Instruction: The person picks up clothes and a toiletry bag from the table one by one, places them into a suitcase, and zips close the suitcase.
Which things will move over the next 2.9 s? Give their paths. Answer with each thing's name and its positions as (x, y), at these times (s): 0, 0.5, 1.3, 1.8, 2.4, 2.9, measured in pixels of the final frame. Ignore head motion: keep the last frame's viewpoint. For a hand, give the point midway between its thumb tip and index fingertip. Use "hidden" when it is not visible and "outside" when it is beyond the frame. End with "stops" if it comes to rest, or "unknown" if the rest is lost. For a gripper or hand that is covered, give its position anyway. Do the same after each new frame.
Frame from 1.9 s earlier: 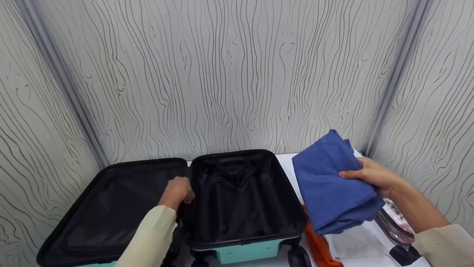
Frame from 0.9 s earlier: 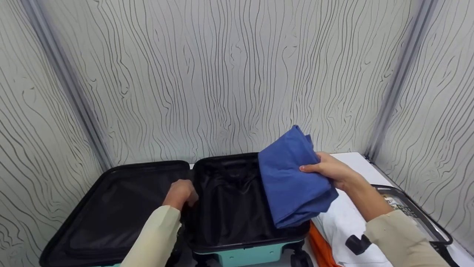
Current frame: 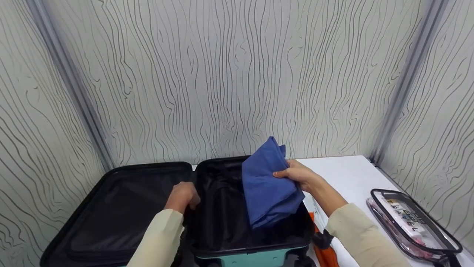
folded blue garment: (270, 185) (257, 185) (260, 193) (263, 197) stops
right hand: (277, 177) (264, 179) (274, 187) (280, 193) (264, 187) (267, 196)

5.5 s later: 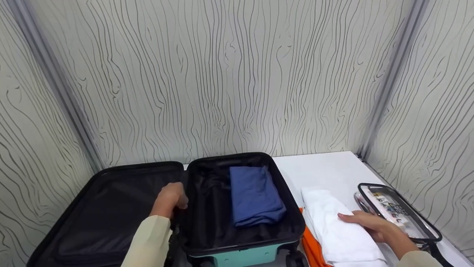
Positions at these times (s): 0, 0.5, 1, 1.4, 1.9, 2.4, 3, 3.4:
folded white garment: (341, 230) (341, 230) (345, 225) (344, 218) (338, 210) (335, 204) (324, 195) (313, 189)
right hand: (346, 223) (340, 222) (345, 209) (348, 203) (342, 197) (338, 193) (327, 184) (317, 179)

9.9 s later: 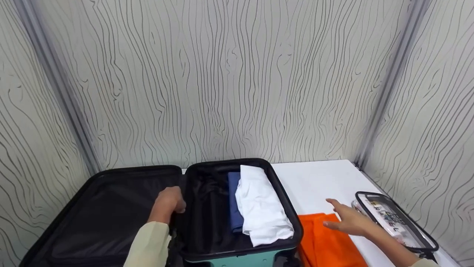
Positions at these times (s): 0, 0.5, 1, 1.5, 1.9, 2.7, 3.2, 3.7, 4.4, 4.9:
folded orange garment: (330, 245) (330, 245) (330, 244) (331, 240) (335, 233) (344, 214) (343, 200) (337, 190) (312, 176) (281, 175)

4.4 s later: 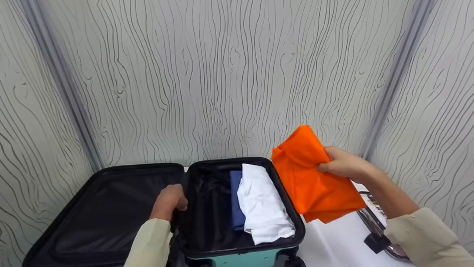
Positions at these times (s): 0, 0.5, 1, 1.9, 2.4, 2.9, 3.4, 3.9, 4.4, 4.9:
folded orange garment: (315, 175) (283, 174) (262, 176) (242, 188) (257, 195) (259, 198) stops
right hand: (321, 173) (291, 170) (269, 172) (249, 183) (266, 188) (277, 186) (260, 192) (262, 195) (267, 212) (288, 207)

